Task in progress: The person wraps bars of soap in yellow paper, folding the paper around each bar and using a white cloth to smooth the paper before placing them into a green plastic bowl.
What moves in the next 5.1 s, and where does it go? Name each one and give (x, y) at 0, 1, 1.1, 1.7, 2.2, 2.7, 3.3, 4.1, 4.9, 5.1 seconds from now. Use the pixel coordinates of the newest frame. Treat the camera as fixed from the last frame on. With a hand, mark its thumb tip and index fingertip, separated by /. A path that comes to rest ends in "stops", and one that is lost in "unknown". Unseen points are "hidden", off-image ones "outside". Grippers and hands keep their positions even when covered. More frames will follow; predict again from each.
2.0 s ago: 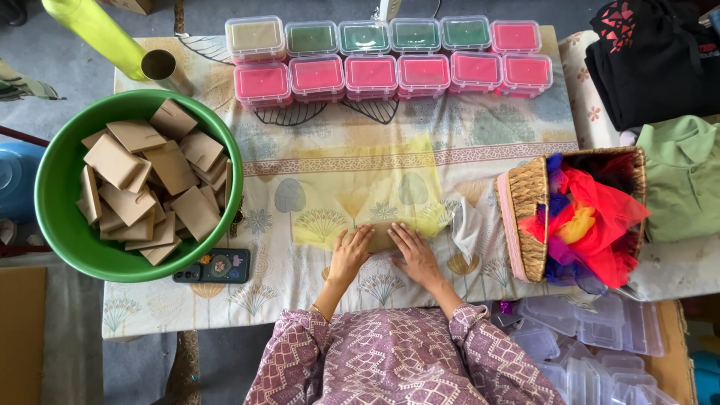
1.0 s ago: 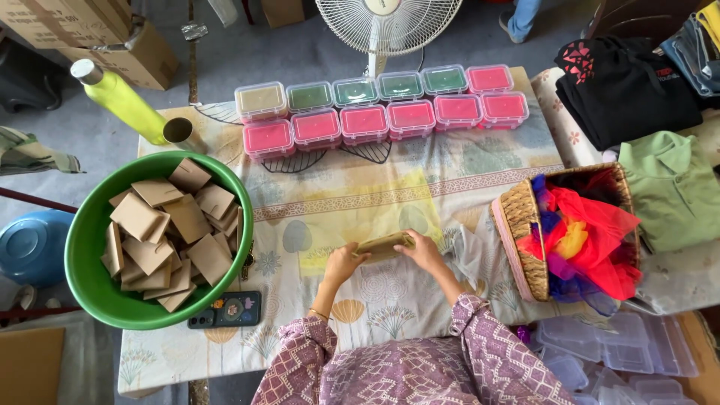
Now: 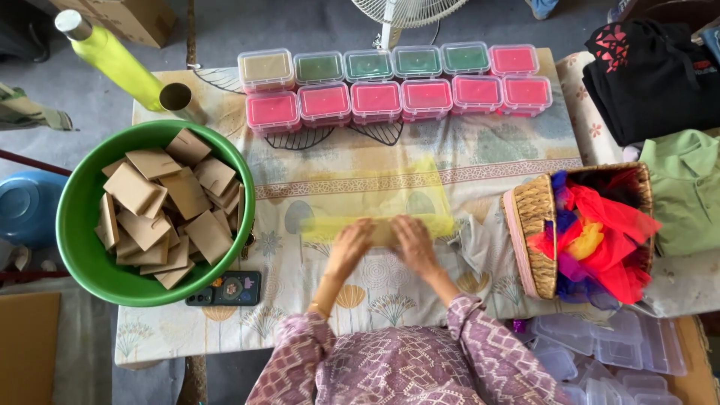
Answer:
tan rectangular bar: (382, 233) (383, 225) (385, 223) (379, 220) (383, 216) (383, 222) (378, 229) stops
sheer yellow wrapping sheet: (376, 211) (376, 213) (376, 211) (376, 216) (376, 211) (376, 221) (369, 232) (378, 233) (362, 235) (359, 237)
left hand: (363, 241)/(367, 224) (370, 235)/(361, 222) (363, 236)/(354, 224) (314, 233)/(309, 227) (367, 244)/(370, 212) (367, 233)/(364, 219) (306, 251)/(300, 240) (379, 249)/(377, 222) (321, 239)/(317, 232) (354, 232)/(337, 205)
right hand: (389, 237)/(394, 217) (391, 236)/(392, 219) (393, 229)/(398, 214) (445, 213)/(447, 203) (395, 235)/(396, 203) (399, 225)/(399, 213) (428, 218)/(428, 207) (398, 244)/(389, 219) (390, 231)/(396, 214) (390, 231)/(397, 213)

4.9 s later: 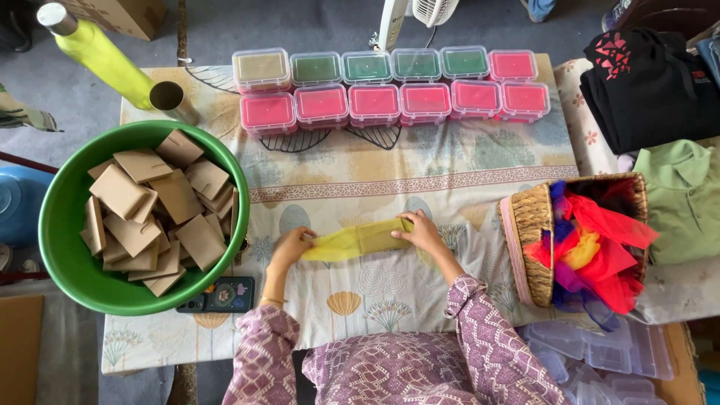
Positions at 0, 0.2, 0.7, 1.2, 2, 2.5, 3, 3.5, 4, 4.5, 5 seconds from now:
sheer yellow wrapping sheet: (362, 239) (359, 240) (377, 232) (379, 232) (381, 238) (378, 236) (384, 238) (397, 234) (403, 232) (398, 231) (404, 234)
left hand: (320, 241)/(316, 234) (354, 235)/(338, 208) (390, 249)/(383, 218) (369, 257)/(353, 225) (344, 241)/(333, 241) (350, 240)/(345, 242) (346, 229)/(339, 227) (362, 225)/(361, 215) (413, 248)/(399, 218) (421, 256)/(403, 217) (422, 253)/(411, 216)
right hand: (390, 235)/(397, 218) (390, 235)/(397, 217) (446, 207)/(458, 193) (380, 251)/(389, 219) (376, 262)/(387, 227) (372, 266)/(385, 231) (377, 262)/(388, 227) (384, 256)/(392, 224) (437, 233)/(440, 224) (416, 213)/(440, 201) (468, 224)/(475, 216)

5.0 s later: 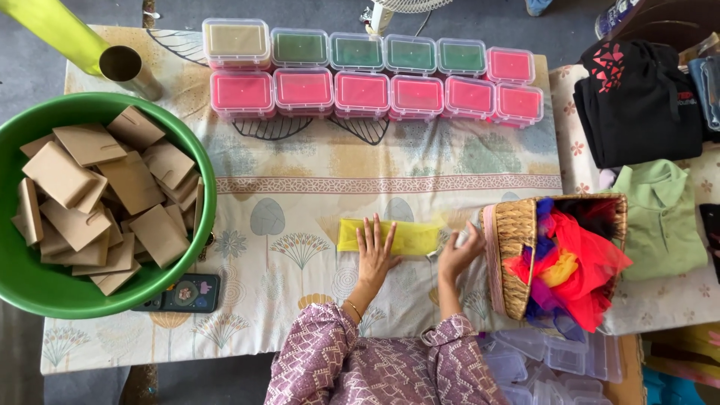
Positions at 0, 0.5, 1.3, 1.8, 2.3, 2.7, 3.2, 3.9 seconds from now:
sheer yellow wrapping sheet: (387, 237) (380, 238) (359, 237) (354, 238) (344, 233) (342, 240) (347, 244) (360, 230)
left hand: (404, 258)/(396, 220) (406, 258)/(393, 220) (383, 242)/(362, 217) (331, 236)/(319, 222) (374, 252)/(357, 223) (365, 250)/(341, 223) (348, 225)/(337, 211) (336, 214)/(341, 211)
right hand: (453, 232)/(461, 224) (410, 247)/(421, 222) (370, 232)/(378, 231) (354, 264)/(365, 227) (360, 253)/(361, 225) (365, 248)/(362, 216) (356, 256)/(359, 220) (372, 216)/(368, 212)

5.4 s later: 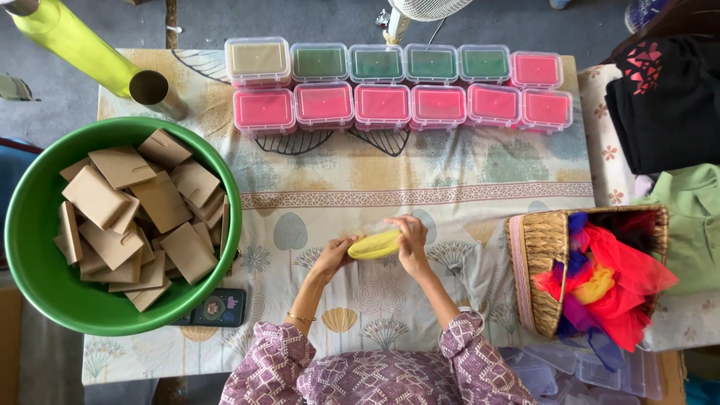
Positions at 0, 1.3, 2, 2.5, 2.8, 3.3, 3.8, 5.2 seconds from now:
sheer yellow wrapping sheet: (375, 244) (373, 225) stops
small white cloth: (478, 276) (490, 274) (484, 269) (371, 314) (358, 315) (362, 306) (388, 320) hidden
left hand: (352, 236)/(362, 240) (313, 304)/(316, 296) (334, 318)/(337, 308) (350, 302)/(352, 299) (340, 289)/(339, 287) (354, 300)/(349, 288) (370, 309)/(381, 305) (368, 273)/(366, 263)
right hand: (397, 236)/(387, 223) (476, 285)/(472, 276) (470, 282)/(477, 268) (375, 312)/(369, 298) (364, 320)/(360, 297) (372, 306)/(369, 297) (392, 317)/(396, 310) outside

